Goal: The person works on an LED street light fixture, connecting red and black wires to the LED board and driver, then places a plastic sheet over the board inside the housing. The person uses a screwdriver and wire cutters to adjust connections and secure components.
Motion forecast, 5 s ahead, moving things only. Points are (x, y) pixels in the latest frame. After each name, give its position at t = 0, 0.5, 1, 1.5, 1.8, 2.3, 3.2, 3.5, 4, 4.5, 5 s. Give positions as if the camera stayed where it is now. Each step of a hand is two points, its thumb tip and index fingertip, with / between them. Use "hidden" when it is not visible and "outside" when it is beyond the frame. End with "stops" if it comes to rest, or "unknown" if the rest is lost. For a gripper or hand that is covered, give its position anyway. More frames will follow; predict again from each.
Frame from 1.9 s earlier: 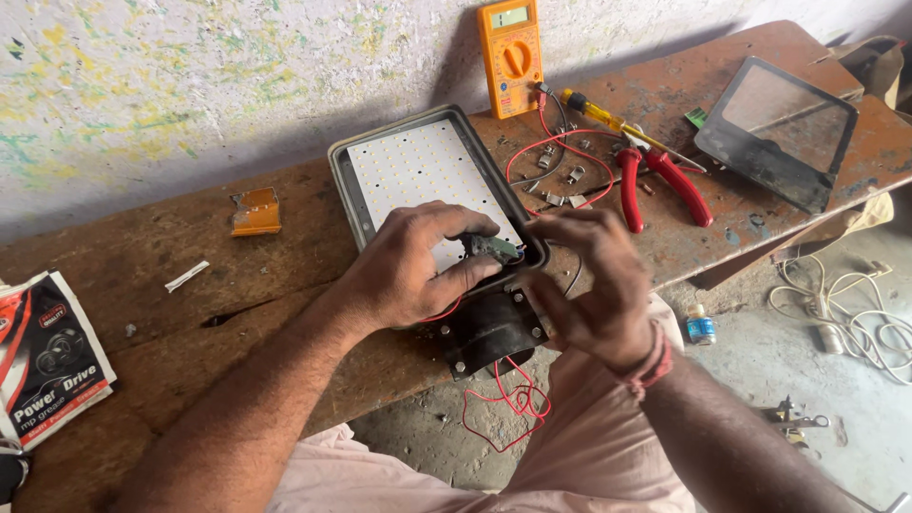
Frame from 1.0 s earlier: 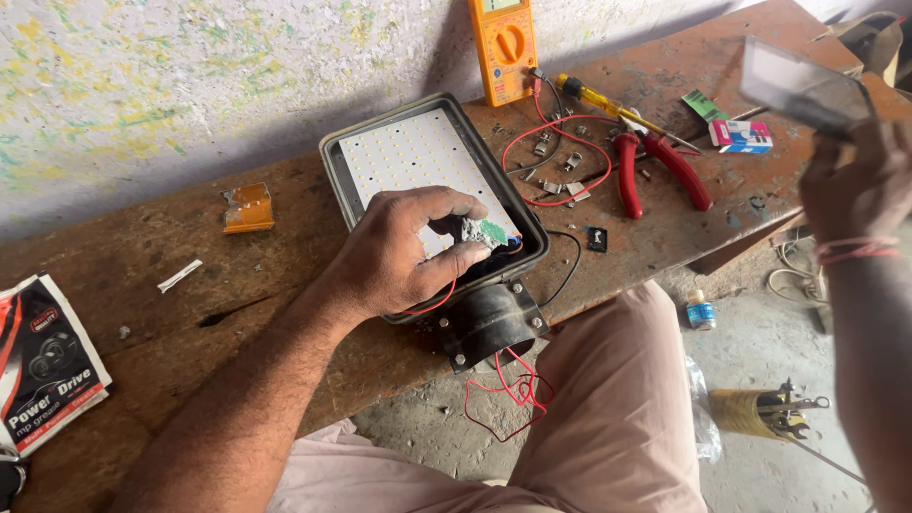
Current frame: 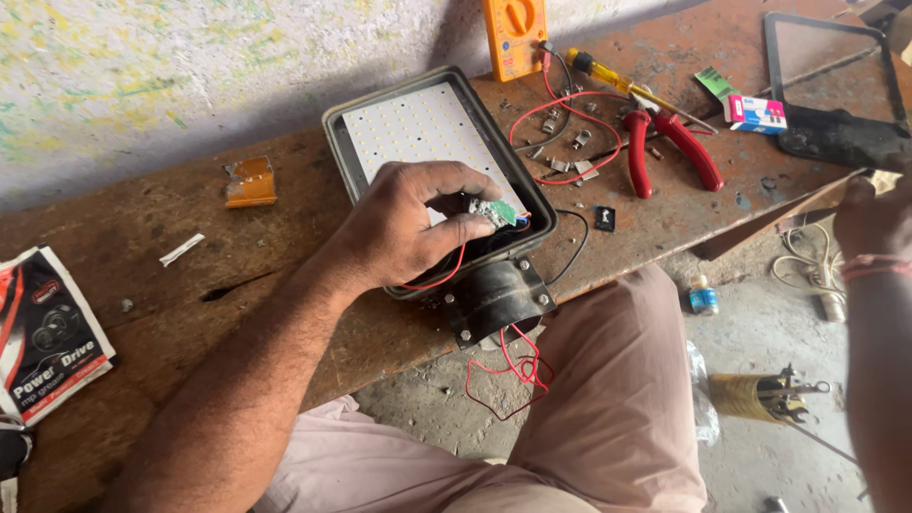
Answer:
small LED driver circuit board: (492, 212) (488, 223) (461, 206) (467, 206) stops
clear plastic bag: hidden hidden (793, 296) (582, 82) (528, 80) (494, 90) (460, 103) (448, 46) (484, 44) (478, 50) (456, 92)
left hand: (489, 230)/(494, 197) (476, 237)/(489, 208) (464, 220)/(467, 191) (494, 239)/(488, 155) (402, 122)/(394, 123) (372, 111)/(392, 109) (363, 124)/(364, 119) (330, 101)/(333, 102) (330, 92)/(289, 57) (405, 120)/(318, 21) (376, 118)/(375, 98)
right hand: (865, 191)/(886, 169) (667, 339)/(669, 347) (791, 309)/(782, 322) (604, 98)/(600, 127) (589, 53)/(589, 63) (521, 146)/(531, 121) (592, 99)/(604, 100) (604, 71)/(621, 49) (572, 50)/(566, 55) (536, 67)/(524, 76) (505, 112)/(495, 81)

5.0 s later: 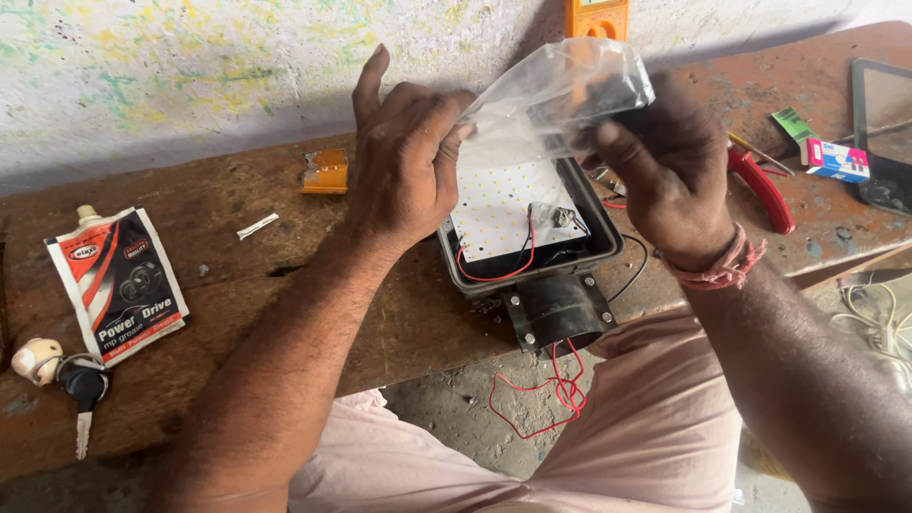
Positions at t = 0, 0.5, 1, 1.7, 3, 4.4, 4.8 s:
small LED driver circuit board: (550, 215) (550, 215) (550, 215) (550, 215) (551, 208) (538, 198) (531, 192)
clear plastic bag: (556, 103) (564, 88) (519, 100) (420, 80) (530, 85) (602, 112) (589, 112)
left hand: (471, 120)/(474, 101) (483, 141)/(474, 120) (498, 143)/(489, 116) (427, 91)/(409, 96) (516, 125)/(520, 122) (560, 213)/(574, 165) (551, 207)/(564, 166)
right hand: (605, 126)/(599, 96) (645, 59)/(627, 46) (554, 125)/(558, 105) (660, 125)/(675, 112) (555, 229)/(562, 194) (555, 222)/(567, 200) (556, 251)/(586, 196)

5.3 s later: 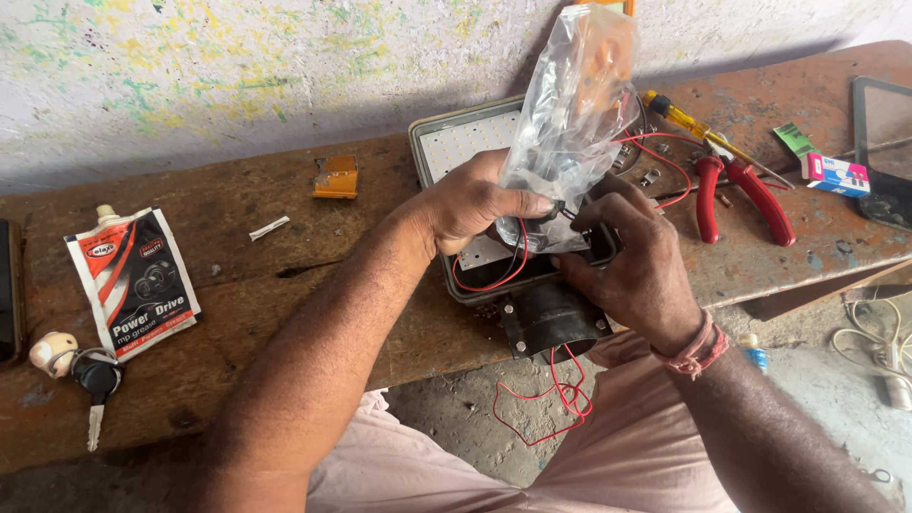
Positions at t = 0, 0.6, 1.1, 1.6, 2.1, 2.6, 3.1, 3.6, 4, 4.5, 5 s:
small LED driver circuit board: (536, 200) (539, 203) (541, 207) (540, 214) (549, 223) (559, 228) (558, 231) (554, 225) (551, 226) (551, 225) (561, 222)
clear plastic bag: (570, 114) (577, 125) (578, 138) (578, 140) (571, 157) (569, 192) (571, 190) (577, 200) (561, 231) (566, 224) (562, 217)
left hand: (545, 208)/(566, 178) (552, 220)/(554, 203) (547, 215)/(545, 206) (542, 261)/(537, 145) (540, 226)/(525, 188) (537, 224)/(542, 201) (532, 223)/(539, 208) (530, 236)/(536, 212) (526, 245)/(538, 203) (525, 235)/(522, 213) (534, 229)/(538, 206)
right hand: (558, 264)/(580, 220) (559, 237)/(582, 230) (548, 249)/(578, 232) (559, 227)/(580, 225) (565, 223)/(592, 210) (566, 229)/(563, 214) (562, 258)/(560, 212) (561, 249)/(565, 210) (564, 247)/(563, 216) (559, 248)/(558, 216) (567, 241)/(559, 218)

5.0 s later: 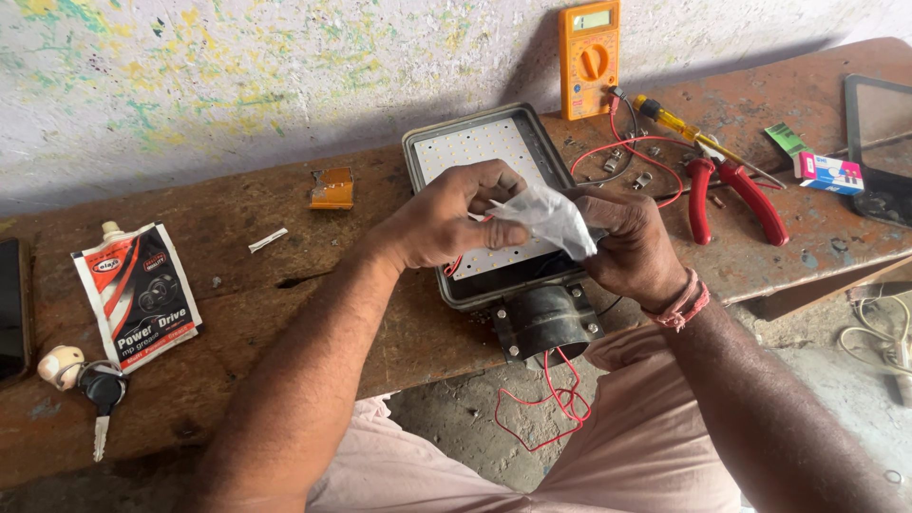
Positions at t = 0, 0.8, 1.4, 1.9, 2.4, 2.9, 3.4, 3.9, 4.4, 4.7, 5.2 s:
small LED driver circuit board: (549, 224) (534, 223) (539, 222) (530, 222) (536, 228) (538, 222) (536, 215) (545, 220) (536, 233) stops
clear plastic bag: (549, 219) (538, 250) (539, 236) (530, 232) (533, 232) (535, 225) (536, 215) (548, 221) (539, 235) stops
left hand: (521, 232)/(525, 209) (529, 248)/(519, 198) (521, 240)/(518, 192) (529, 236)/(522, 185) (516, 252)/(533, 194) (520, 254)/(549, 165) (513, 233)/(525, 178) (540, 213)/(524, 184) (528, 236)/(531, 215) (520, 240)/(522, 218) (524, 242)/(518, 195)
right hand: (555, 243)/(545, 220) (562, 238)/(547, 226) (540, 256)/(547, 201) (536, 252)/(537, 207) (546, 257)/(548, 224) (547, 252)/(545, 218) (543, 243)/(550, 214) (544, 241)/(551, 210) (533, 267)/(542, 227) (537, 270)/(538, 207) (537, 259)/(533, 226)

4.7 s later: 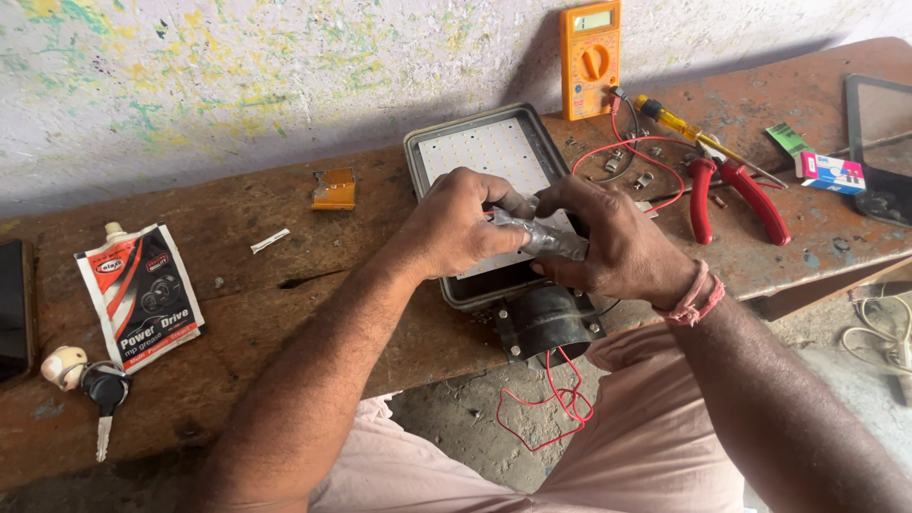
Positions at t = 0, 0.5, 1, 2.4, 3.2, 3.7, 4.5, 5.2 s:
small LED driver circuit board: (539, 237) (534, 231) (531, 239) (538, 274) hidden hidden (513, 273) (517, 276)
clear plastic bag: (540, 237) (535, 231) (531, 239) (535, 274) hidden hidden (510, 274) (514, 277)
white LED board: (492, 164) (492, 164) (492, 164) (488, 188) (489, 185) (491, 188) (511, 196) (511, 196)
left hand: (523, 238)/(524, 217) (527, 240)/(520, 194) (517, 249)/(516, 231) (482, 274)/(510, 211) (497, 233)/(484, 207) (508, 253)/(493, 222) (454, 283)/(442, 266) (460, 270)/(449, 265)
right hand: (540, 269)/(540, 206) (540, 257)/(536, 225) (543, 259)/(539, 236) (568, 287)/(556, 257) (551, 262)/(532, 249) (550, 285)/(541, 271) (551, 321)/(539, 271) (550, 314)/(541, 270)

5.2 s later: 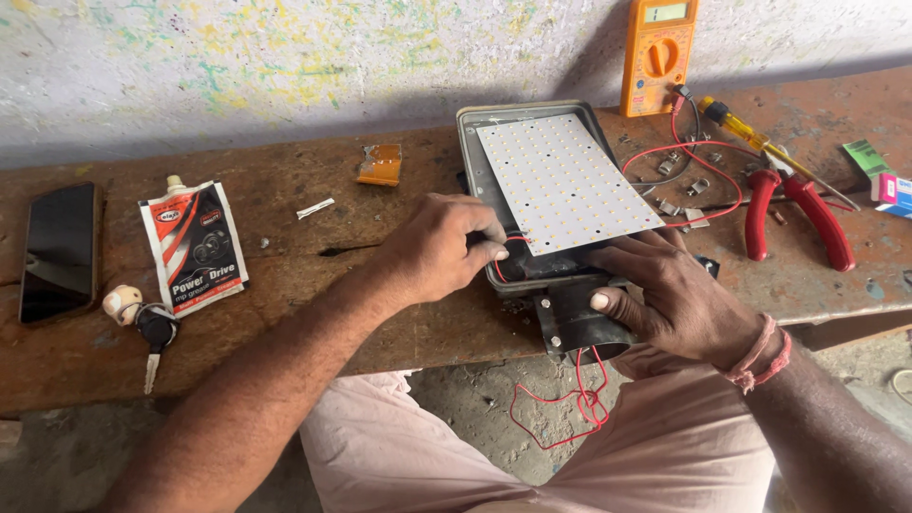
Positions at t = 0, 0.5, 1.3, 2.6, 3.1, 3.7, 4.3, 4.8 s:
white LED board: (566, 182) (566, 182) (561, 173) (560, 178) (558, 174) (566, 151) stops
grey street light housing: (551, 198) (551, 198) (551, 198) (553, 196) (550, 193) (556, 170) stops
left hand: (503, 252)/(493, 246) (506, 246)/(500, 238) (510, 261)/(485, 248) (503, 157)/(462, 148) (512, 171)/(478, 152) (512, 159)/(471, 109) (511, 158)/(470, 107) (513, 160)/(461, 107)
right hand: (591, 304)/(585, 260) (590, 303)/(583, 264) (591, 311)/(585, 255) (623, 263)/(640, 212) (623, 268)/(635, 214) (671, 225)/(630, 192) (649, 246)/(627, 199) (641, 253)/(635, 213)

